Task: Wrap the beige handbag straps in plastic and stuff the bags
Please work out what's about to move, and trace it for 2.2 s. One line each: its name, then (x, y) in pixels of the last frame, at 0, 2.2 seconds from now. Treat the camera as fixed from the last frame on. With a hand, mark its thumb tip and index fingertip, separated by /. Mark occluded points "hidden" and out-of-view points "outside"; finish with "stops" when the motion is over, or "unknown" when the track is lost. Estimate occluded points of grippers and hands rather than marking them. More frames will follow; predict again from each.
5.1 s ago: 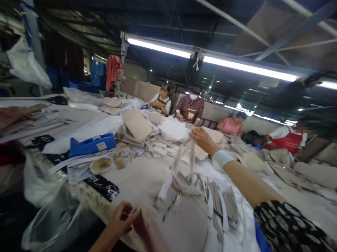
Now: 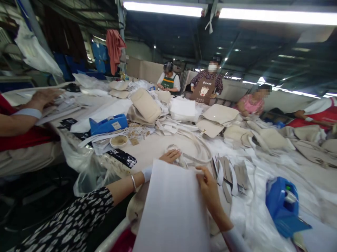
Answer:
white foam sheet: (173, 209) (176, 195)
plastic-wrapped beige strap: (192, 147) (200, 148)
left hand: (180, 164)/(183, 155) (176, 194)/(187, 189)
right hand: (200, 173)/(197, 169) (212, 118)/(210, 119)

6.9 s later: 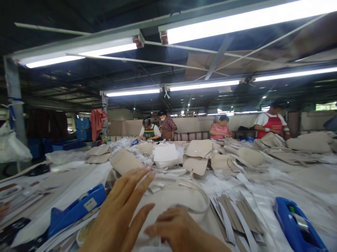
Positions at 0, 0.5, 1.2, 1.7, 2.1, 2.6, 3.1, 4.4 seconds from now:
plastic-wrapped beige strap: (176, 209) (170, 239) (157, 200) (179, 216) (181, 213) (177, 201) (182, 209) (178, 202)
right hand: (154, 235)/(150, 240) (182, 209)/(167, 206) (190, 198)/(185, 190) (173, 229)/(179, 240) (186, 208)/(188, 214) (195, 208)/(185, 233) (187, 231)/(186, 239) (181, 219)/(188, 232)

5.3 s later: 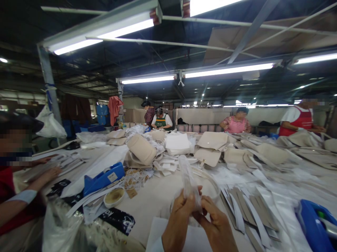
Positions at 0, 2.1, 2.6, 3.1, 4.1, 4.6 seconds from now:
plastic-wrapped beige strap: (190, 185) (187, 205) (188, 215) (188, 219) (192, 234) (192, 246)
left hand: (192, 193)/(199, 187) (198, 216)/(201, 213) (192, 211)/(198, 213) (193, 224)/(198, 223) (193, 219)/(198, 224) (193, 221)/(199, 227)

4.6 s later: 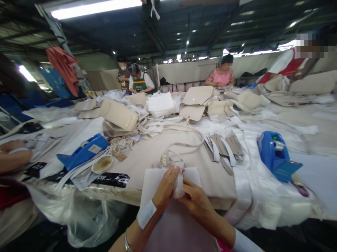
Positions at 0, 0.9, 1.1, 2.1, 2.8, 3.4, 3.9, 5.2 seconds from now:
left hand: (179, 166)/(184, 168) (177, 171)/(179, 176) (177, 187)/(175, 189) (185, 199)/(186, 191) (186, 196)/(188, 191) (186, 197)/(188, 189) (185, 198)/(187, 189) (196, 215)/(197, 205)
right hand: (178, 196)/(174, 196) (184, 201)/(182, 209) (184, 201)/(181, 208) (205, 223)/(201, 210) (203, 209)/(192, 203) outside (196, 223)/(195, 214) (196, 230)/(194, 206)

